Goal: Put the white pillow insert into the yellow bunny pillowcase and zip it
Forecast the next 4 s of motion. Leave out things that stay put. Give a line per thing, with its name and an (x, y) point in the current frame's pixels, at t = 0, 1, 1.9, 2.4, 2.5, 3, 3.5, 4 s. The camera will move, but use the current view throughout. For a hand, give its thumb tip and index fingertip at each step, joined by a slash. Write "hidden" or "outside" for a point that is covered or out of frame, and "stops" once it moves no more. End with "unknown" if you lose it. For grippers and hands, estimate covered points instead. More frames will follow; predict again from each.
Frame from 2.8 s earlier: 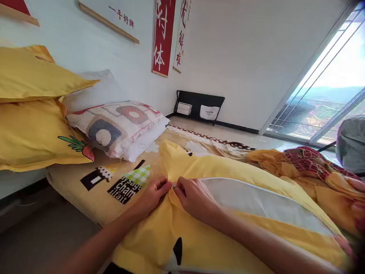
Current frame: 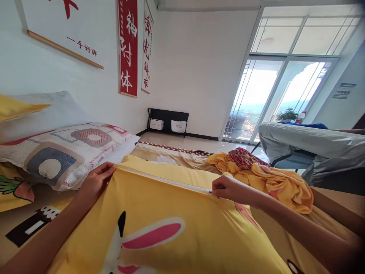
yellow bunny pillowcase with white insert: (168, 221) (186, 236) (181, 238) (176, 236) (175, 235) stops
left hand: (120, 169)/(114, 169) (217, 218)/(218, 221) (221, 231)/(220, 232) (241, 240)/(242, 239) (240, 241)/(240, 242) (237, 237)/(240, 232) (234, 233)/(241, 222) (235, 237)/(240, 221)
right hand: (215, 195)/(220, 198) (238, 221)/(242, 227) (252, 232)/(260, 241) (260, 224)/(262, 232) (257, 224)/(258, 230) (251, 217)/(251, 222) (246, 217)/(248, 219) (246, 220)/(247, 222)

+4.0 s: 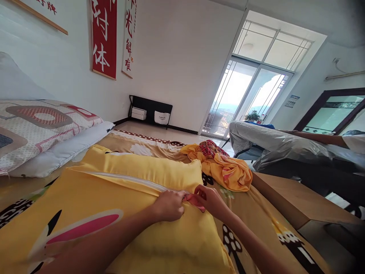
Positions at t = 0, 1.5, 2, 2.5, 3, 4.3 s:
yellow bunny pillowcase with white insert: (132, 211) (133, 209) (133, 210) (133, 210) (131, 212) (139, 206)
left hand: (182, 209)/(190, 197) (180, 218)/(186, 211) (179, 221)/(184, 226) (180, 189)/(181, 188) (179, 197)/(181, 196) unknown
right hand: (195, 196)/(196, 198) (180, 198)/(183, 200) (183, 198)/(181, 198) (188, 191)/(187, 196) unknown

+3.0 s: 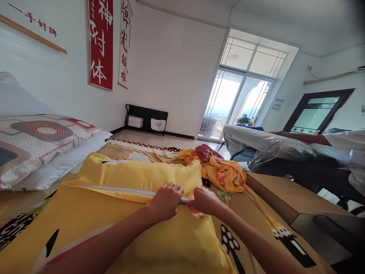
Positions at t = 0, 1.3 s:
yellow bunny pillowcase with white insert: (132, 217) (139, 212)

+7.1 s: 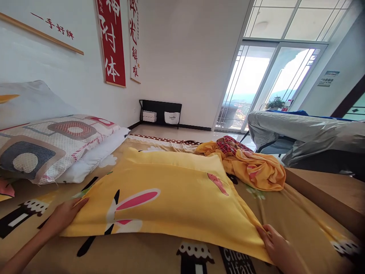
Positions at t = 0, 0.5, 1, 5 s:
left hand: (88, 197)/(89, 205) (81, 189)/(82, 195) (101, 170)/(100, 162) (141, 160)/(135, 159)
right hand: (258, 227)/(259, 233) (262, 225)/(264, 232) (246, 193)/(247, 193) (213, 173)/(212, 172)

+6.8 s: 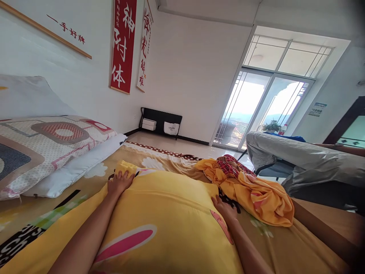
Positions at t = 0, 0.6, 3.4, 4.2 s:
left hand: (133, 174)/(127, 171) (134, 171)/(133, 166) (56, 216)/(59, 198) (113, 196)/(115, 186)
right hand: (215, 197)/(217, 194) (172, 195)/(174, 184) outside/(277, 250) (230, 232)/(229, 222)

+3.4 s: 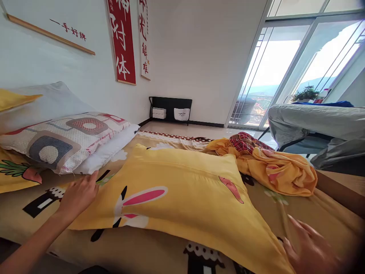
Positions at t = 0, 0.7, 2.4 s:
left hand: (98, 184)/(98, 173) (135, 172)/(135, 165) (148, 146)/(148, 139)
right hand: (282, 231)/(286, 211) (240, 198)/(241, 192) (218, 157)/(219, 159)

